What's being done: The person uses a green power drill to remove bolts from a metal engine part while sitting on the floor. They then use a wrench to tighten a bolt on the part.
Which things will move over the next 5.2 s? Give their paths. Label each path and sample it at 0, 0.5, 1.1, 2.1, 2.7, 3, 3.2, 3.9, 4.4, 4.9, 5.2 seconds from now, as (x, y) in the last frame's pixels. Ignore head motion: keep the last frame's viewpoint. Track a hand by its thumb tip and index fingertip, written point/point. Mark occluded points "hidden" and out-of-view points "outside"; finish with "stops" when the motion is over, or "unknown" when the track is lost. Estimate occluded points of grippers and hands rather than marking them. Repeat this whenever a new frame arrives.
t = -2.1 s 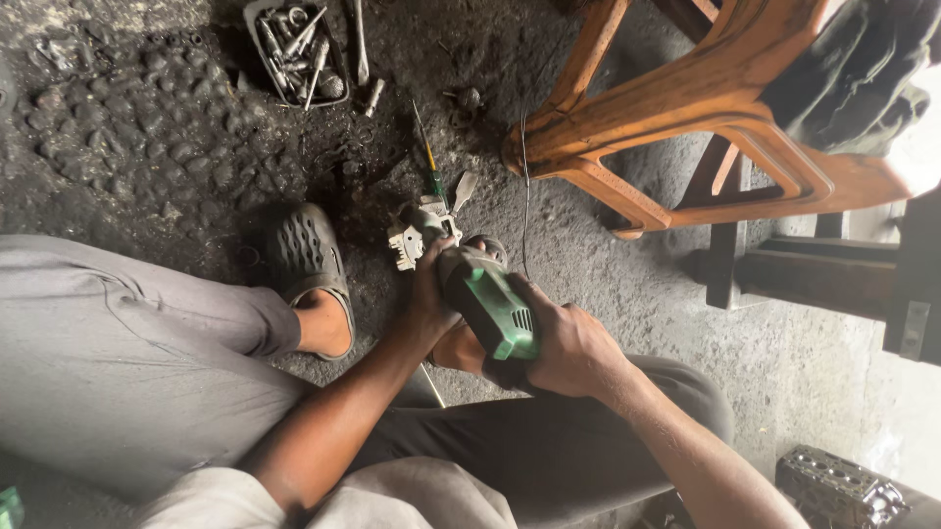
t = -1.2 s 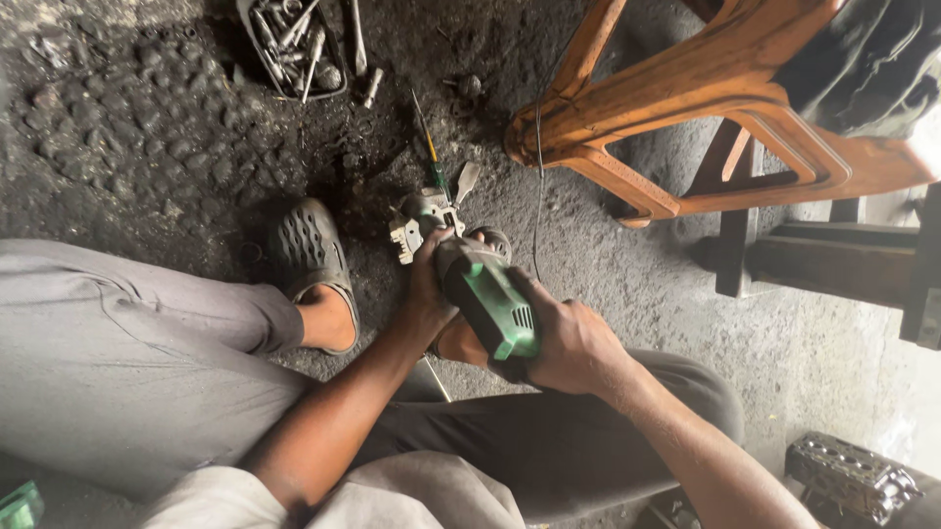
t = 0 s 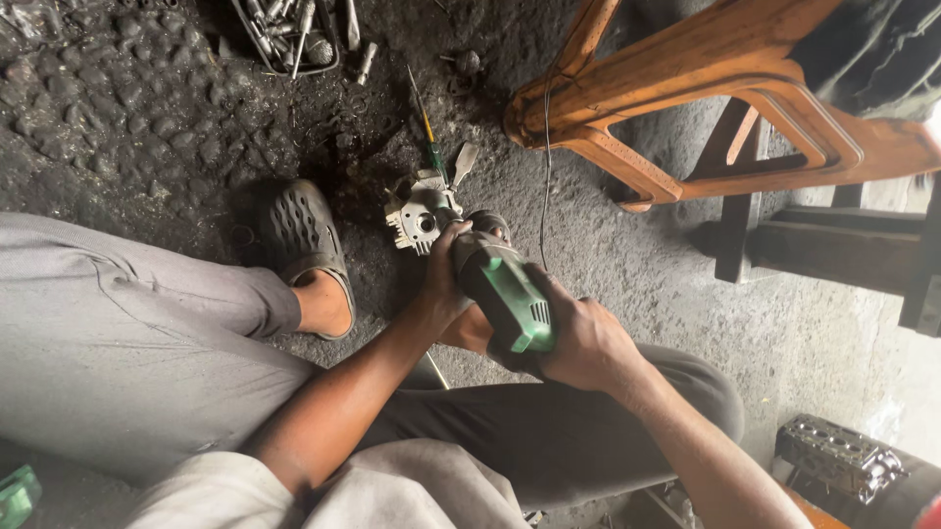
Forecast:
green power drill: (498, 288) (490, 298) (488, 298) (484, 295) (500, 299) (516, 300) (516, 298) (522, 302) (520, 304) stops
left hand: (458, 228)/(489, 235) (447, 235)/(484, 242) (445, 236)/(480, 240) (439, 230)/(472, 236) (462, 241)/(491, 249) (478, 247)/(502, 253) (473, 241)/(503, 250) (481, 247)/(506, 252) (481, 249)/(506, 254) (480, 244)/(500, 250) (476, 244)/(497, 251)
right hand: (508, 356)/(531, 259) (511, 361)/(521, 265) (507, 363)/(520, 263) (502, 359)/(515, 261) (516, 355)/(528, 263) (550, 352)/(546, 266) stops

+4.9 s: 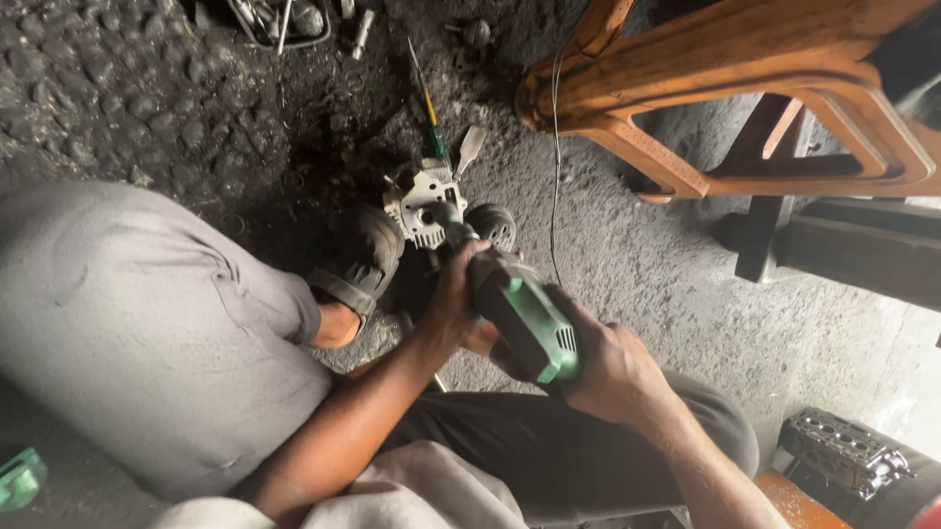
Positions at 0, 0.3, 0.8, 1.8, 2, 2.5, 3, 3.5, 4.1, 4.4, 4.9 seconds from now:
green power drill: (519, 310) (517, 305) (527, 307) (526, 306) (528, 303) (542, 313) (516, 322) (500, 321) (496, 320) (486, 295) (497, 316)
left hand: (483, 241)/(504, 246) (479, 241)/(502, 247) (489, 238)/(511, 246) (485, 235)/(500, 242) (491, 232)/(505, 236) (498, 239)/(513, 247) (472, 259)/(493, 267) (463, 254)/(476, 256) (467, 259)/(480, 261) (443, 230)/(443, 250) (469, 247)/(474, 253)
right hand: (552, 372)/(550, 273) (553, 370)/(552, 275) (555, 371)/(562, 273) (547, 367)/(563, 275) (545, 369)/(570, 277) (564, 374)/(575, 285) (553, 381)/(543, 290) (555, 359)/(513, 312) (529, 357)/(485, 308) (531, 360)/(511, 265) (555, 386)/(521, 299)

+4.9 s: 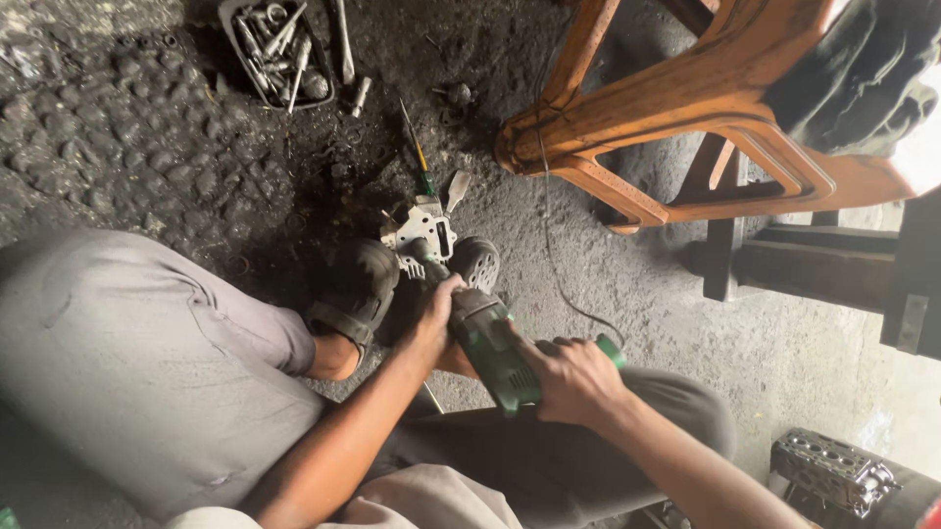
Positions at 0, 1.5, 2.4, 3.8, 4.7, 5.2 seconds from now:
green power drill: (488, 341) (473, 328) (491, 342) (501, 335) (503, 333) (477, 335)
left hand: (458, 280)/(463, 286) (446, 258)/(448, 271) (463, 274)/(465, 285) (466, 275)/(494, 281) (469, 281)/(494, 283) (431, 279)/(465, 281)
right hand: (548, 401)/(510, 319) (521, 398)/(490, 322) (550, 408)/(509, 322) (543, 395)/(534, 309) (526, 392)/(535, 308) (529, 391)/(503, 301)

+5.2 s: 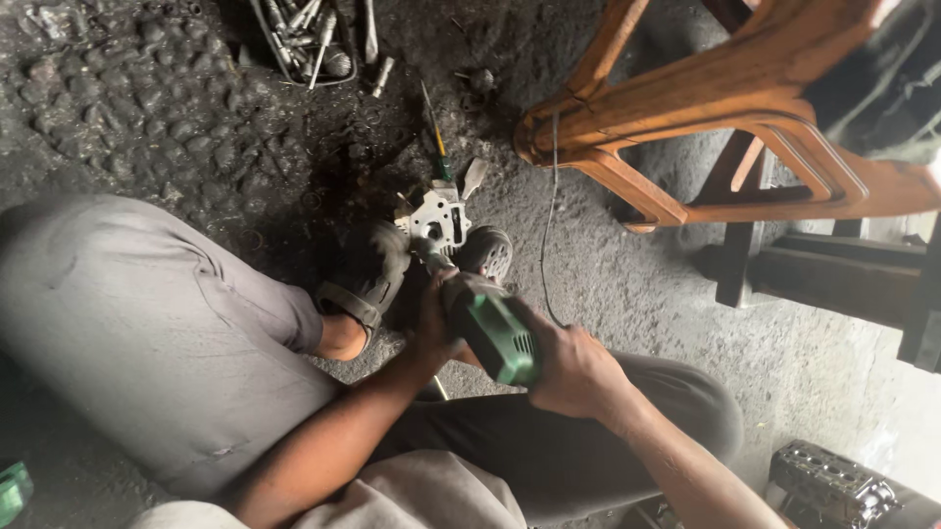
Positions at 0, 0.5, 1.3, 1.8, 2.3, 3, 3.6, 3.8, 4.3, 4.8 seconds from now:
green power drill: (487, 323) (478, 328) (484, 333) (475, 326) (474, 335) (488, 323) (460, 278) (446, 248) (498, 238) (463, 271)
left hand: (443, 265)/(477, 269) (459, 278)/(474, 273) (468, 271)/(477, 275) (455, 254)/(465, 265) (454, 268)/(462, 274) (458, 263)/(473, 264) (462, 209)/(458, 202) (431, 187)/(419, 169) (407, 159)/(399, 147) (375, 168)/(370, 177)
right hand: (536, 381)/(515, 290) (526, 394)/(490, 325) (536, 409)/(503, 313) (528, 392)/(504, 299) (529, 395)/(499, 302) (527, 368)/(490, 321) (478, 333)/(458, 287) (461, 290)/(427, 263) (562, 263)/(530, 214) (493, 346)/(517, 295)

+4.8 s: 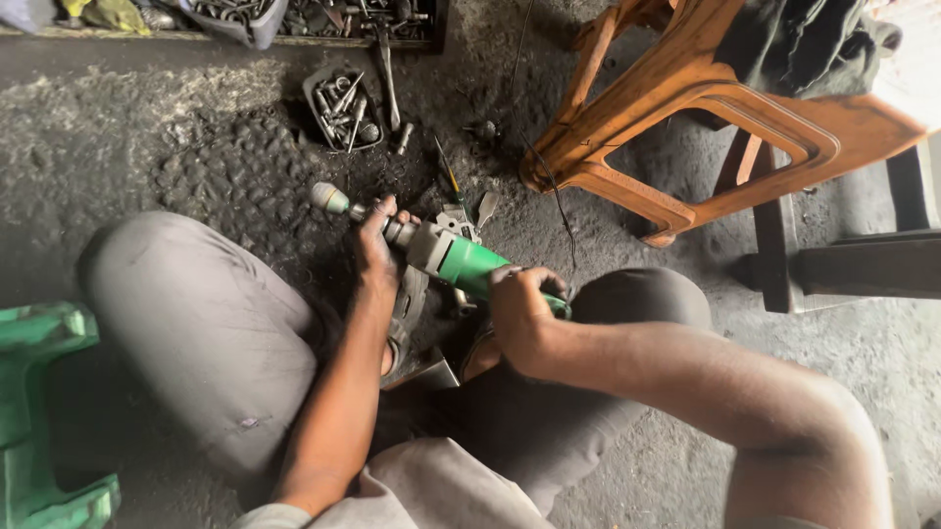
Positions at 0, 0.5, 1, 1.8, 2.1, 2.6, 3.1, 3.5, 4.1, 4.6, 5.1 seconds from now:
green power drill: (456, 260) (487, 232) (491, 150) stops
small finned metal cylinder head: (454, 228) (454, 228) (454, 228) (454, 228) (432, 223) (417, 226) (432, 234) (436, 234) (443, 234) stops
dark metal wrench: hidden hidden hidden hidden hidden hidden hidden hidden hidden outside (553, 169)
left hand: (388, 194)/(385, 204) (398, 112)/(365, 99) (322, 127)/(295, 81) (422, 149)/(405, 92) (404, 160)/(393, 111) (403, 149)/(386, 94) (392, 155)/(378, 86) (413, 189)/(406, 182) (370, 211)/(372, 181) (310, 50)/outside (489, 213)/(466, 214)
right hand: (501, 343)/(520, 294) (525, 307)/(517, 283) (526, 189)/(518, 164) (456, 281)/(460, 245) (425, 270)/(431, 278) (420, 268)/(432, 261) (406, 275)/(420, 277) (423, 236)/(429, 226) unknown

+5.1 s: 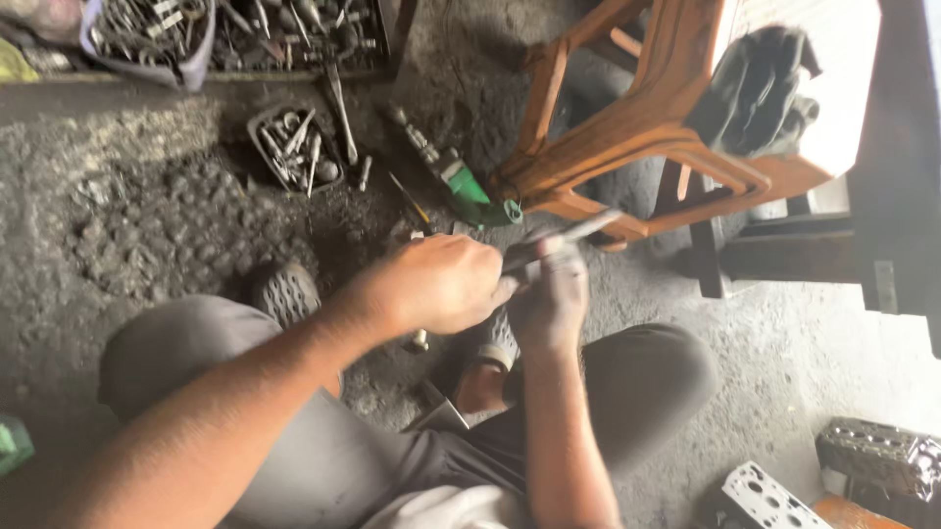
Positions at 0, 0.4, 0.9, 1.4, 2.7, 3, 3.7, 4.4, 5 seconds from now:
dark metal wrench: (560, 240) (473, 307) (466, 310) (465, 309) (466, 311) (469, 309) (469, 310) (471, 310) (501, 273)
left hand: (504, 285)/(476, 281) (416, 194)/(373, 210) (428, 218)/(384, 230) (431, 224)/(390, 238) (427, 230)/(386, 242) (429, 231)/(387, 243) (428, 233)/(387, 247) (425, 234)/(385, 247) (404, 233)/(399, 205)
right hand: (559, 241)/(544, 242) (463, 277)/(464, 280) (443, 281)/(444, 285) (441, 282)/(441, 287) (441, 283)/(440, 287) (446, 282)/(444, 285) (447, 281)/(445, 283) (444, 280)/(445, 283) (483, 250)/(491, 252)

